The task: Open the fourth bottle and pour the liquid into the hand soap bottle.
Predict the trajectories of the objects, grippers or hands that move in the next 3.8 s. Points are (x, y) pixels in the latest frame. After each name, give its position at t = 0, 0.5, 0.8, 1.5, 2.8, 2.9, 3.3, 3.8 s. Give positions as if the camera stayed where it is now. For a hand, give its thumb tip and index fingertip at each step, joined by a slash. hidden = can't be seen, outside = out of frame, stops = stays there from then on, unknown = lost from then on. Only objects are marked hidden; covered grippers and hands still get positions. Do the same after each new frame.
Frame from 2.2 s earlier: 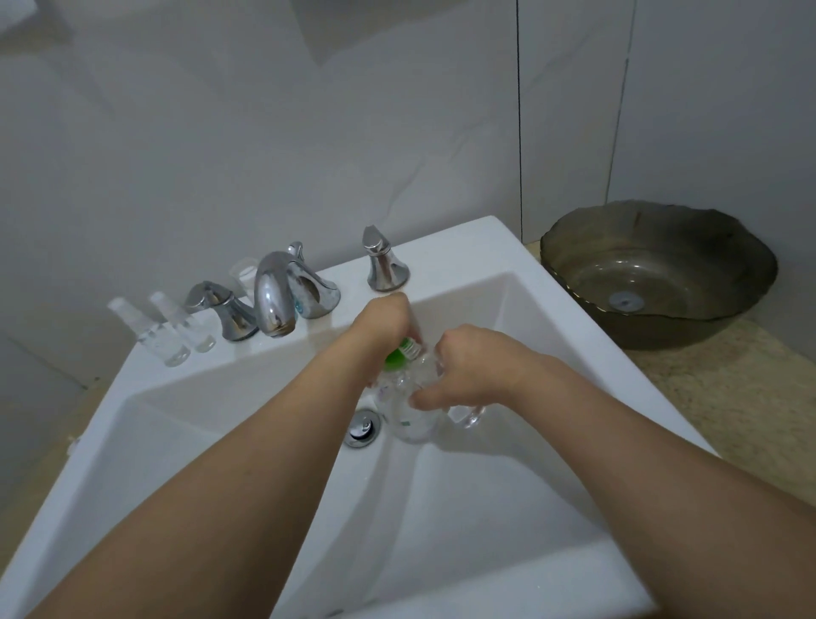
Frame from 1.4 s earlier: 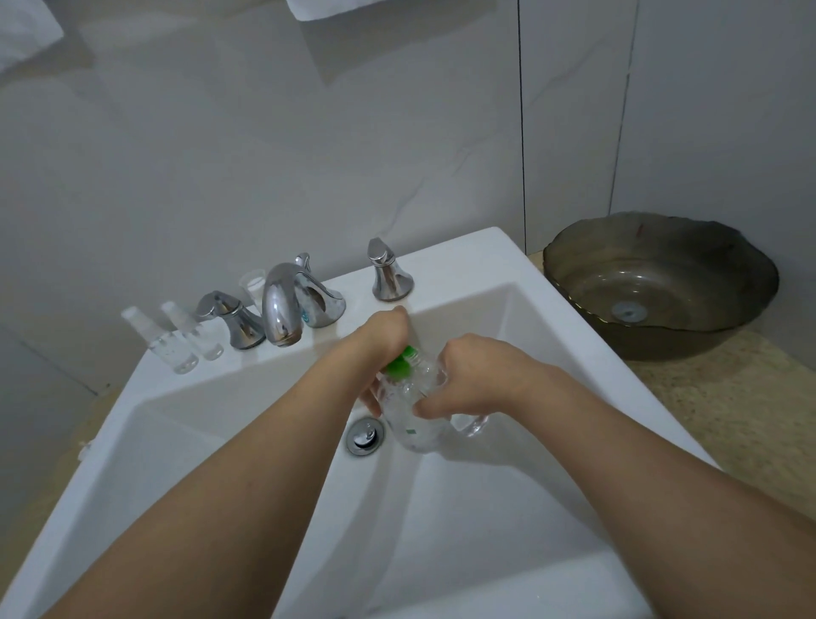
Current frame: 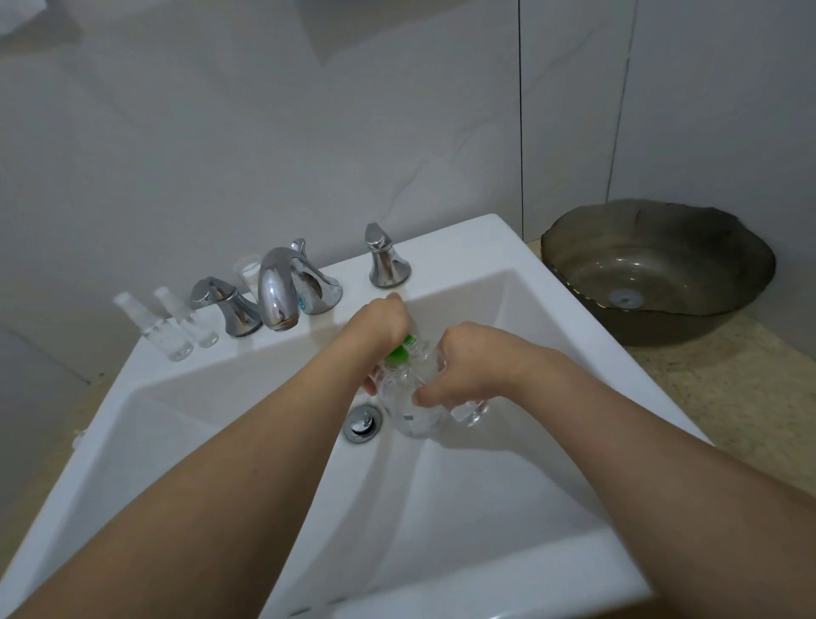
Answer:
left hand: (381, 321)/(391, 334) (403, 290)/(400, 342) (393, 317)/(401, 348) (397, 292)/(405, 346) (395, 300)/(400, 336) (398, 316)/(402, 342) (386, 324)/(397, 337) (409, 283)/(407, 336)
right hand: (419, 399)/(451, 390) (414, 384)/(455, 371) (415, 389)/(454, 370) (418, 390)/(454, 372) (432, 389)/(445, 388) (432, 388)/(450, 389) (438, 391)/(455, 396) (436, 388)/(453, 389)

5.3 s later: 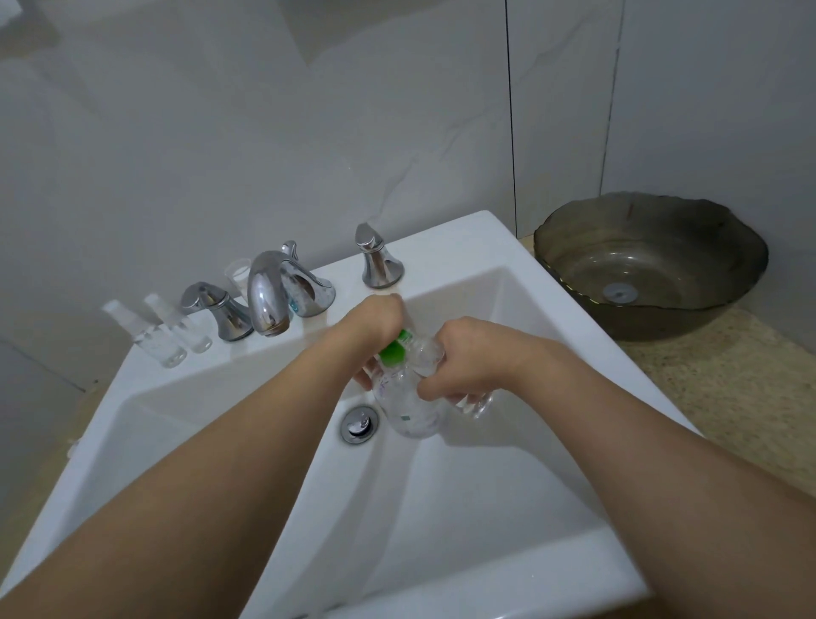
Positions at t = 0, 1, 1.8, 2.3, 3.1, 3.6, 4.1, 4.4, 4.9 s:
left hand: (389, 314)/(399, 342) (394, 315)/(404, 342) (391, 328)/(402, 344) (390, 302)/(395, 337) (408, 299)/(411, 349) (383, 298)/(397, 340) (401, 287)/(404, 341) (406, 275)/(408, 340) (388, 296)/(398, 343)

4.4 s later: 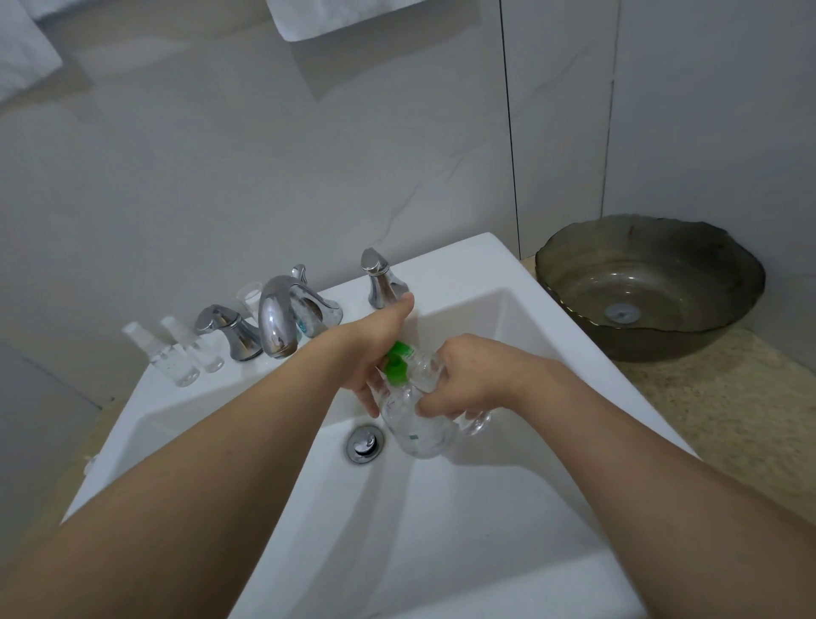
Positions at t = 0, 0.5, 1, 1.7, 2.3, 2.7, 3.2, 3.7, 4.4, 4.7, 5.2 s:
left hand: (410, 296)/(412, 359) (393, 317)/(403, 362) (400, 295)/(402, 345) (408, 298)/(407, 351) (411, 308)/(424, 345) (406, 304)/(429, 353) (405, 289)/(427, 350) (413, 339)/(422, 350) (402, 291)/(425, 347) (404, 288)/(427, 344) (399, 292)/(428, 352)

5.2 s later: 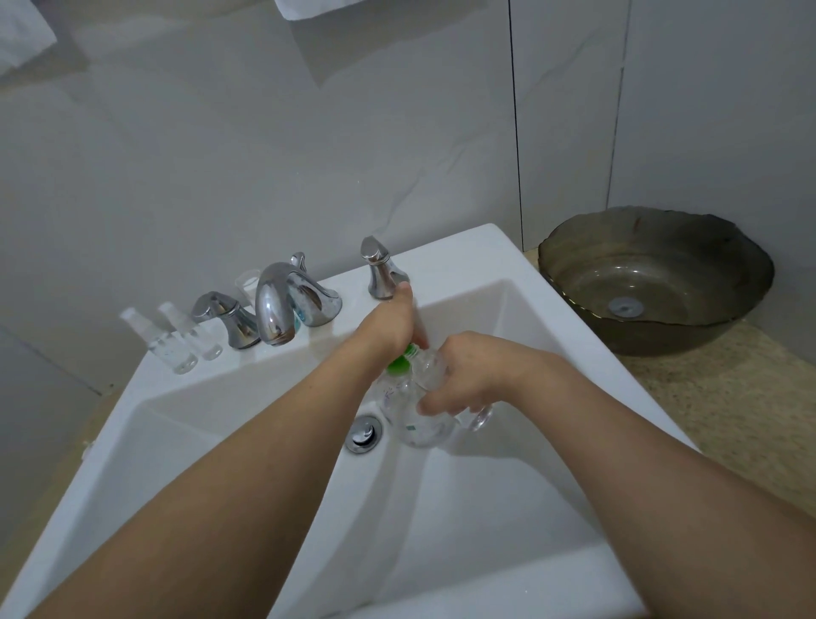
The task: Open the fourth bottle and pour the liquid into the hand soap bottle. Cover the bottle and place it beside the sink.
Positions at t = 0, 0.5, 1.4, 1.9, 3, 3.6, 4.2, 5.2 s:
small clear plastic bottle: (450, 391) (447, 385) (446, 383) (446, 385) (447, 385) (455, 390) (415, 435) (140, 440)
white spray cap with clear cover: hidden hidden hidden hidden hidden hidden (38, 480) (74, 469)
left hand: (400, 283)/(428, 344) (399, 277)/(429, 337) (399, 280)/(428, 338) (401, 287)/(422, 338) (399, 294)/(421, 336) (373, 289)/(416, 324) (308, 366)/(336, 386) (73, 445)/(75, 430)
right hand: (425, 407)/(447, 404) (421, 400)/(445, 395) (422, 400)/(447, 382) (420, 402)/(445, 385) (421, 403)/(448, 382) (422, 407)/(455, 391) (381, 451)/(411, 444) (110, 462)/(139, 448)

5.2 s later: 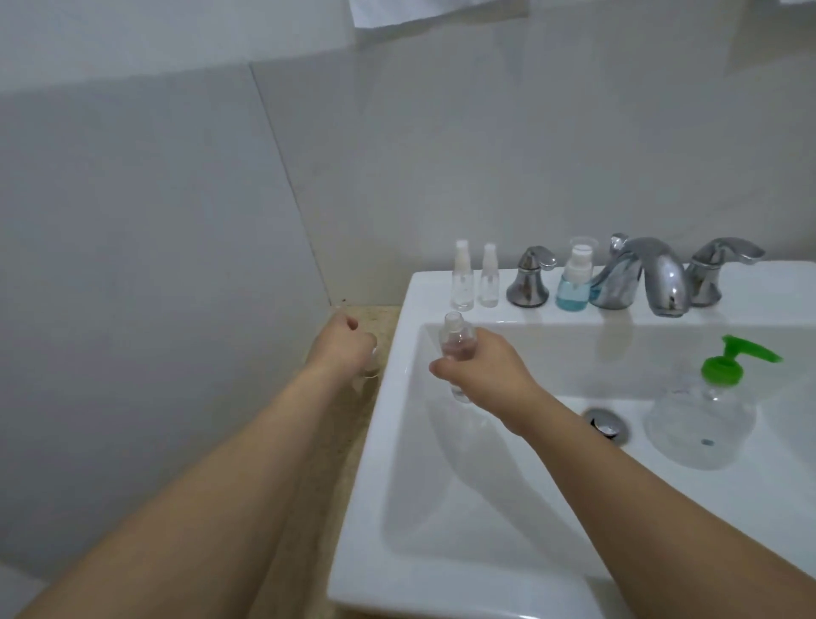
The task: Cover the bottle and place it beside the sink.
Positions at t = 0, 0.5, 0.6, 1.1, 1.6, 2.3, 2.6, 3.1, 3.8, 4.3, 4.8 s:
small clear plastic bottle: (460, 357) (464, 365) (480, 372) (552, 390) (546, 386) (547, 381) (543, 383) stops
white spray cap with clear cover: (366, 361) (373, 333) (378, 310) (494, 306) (525, 300) (526, 332) (521, 346) (521, 346) (515, 352) stops
left hand: (366, 340)/(358, 328) (376, 334)/(365, 344) (386, 308)/(374, 323) (493, 291)/(492, 289) (525, 288)/(510, 284) (546, 322)/(514, 319) (539, 333)/(515, 342) (541, 350)/(520, 346) (527, 334)/(507, 349) (529, 342)/(512, 350) (527, 339)/(512, 354)
right hand: (438, 367)/(452, 364) (442, 377)/(461, 371) (455, 383)/(473, 376) (524, 405)/(549, 396) (520, 401)/(535, 390) (525, 395)/(542, 388) (526, 399)/(534, 393) (526, 399)/(536, 392) stops

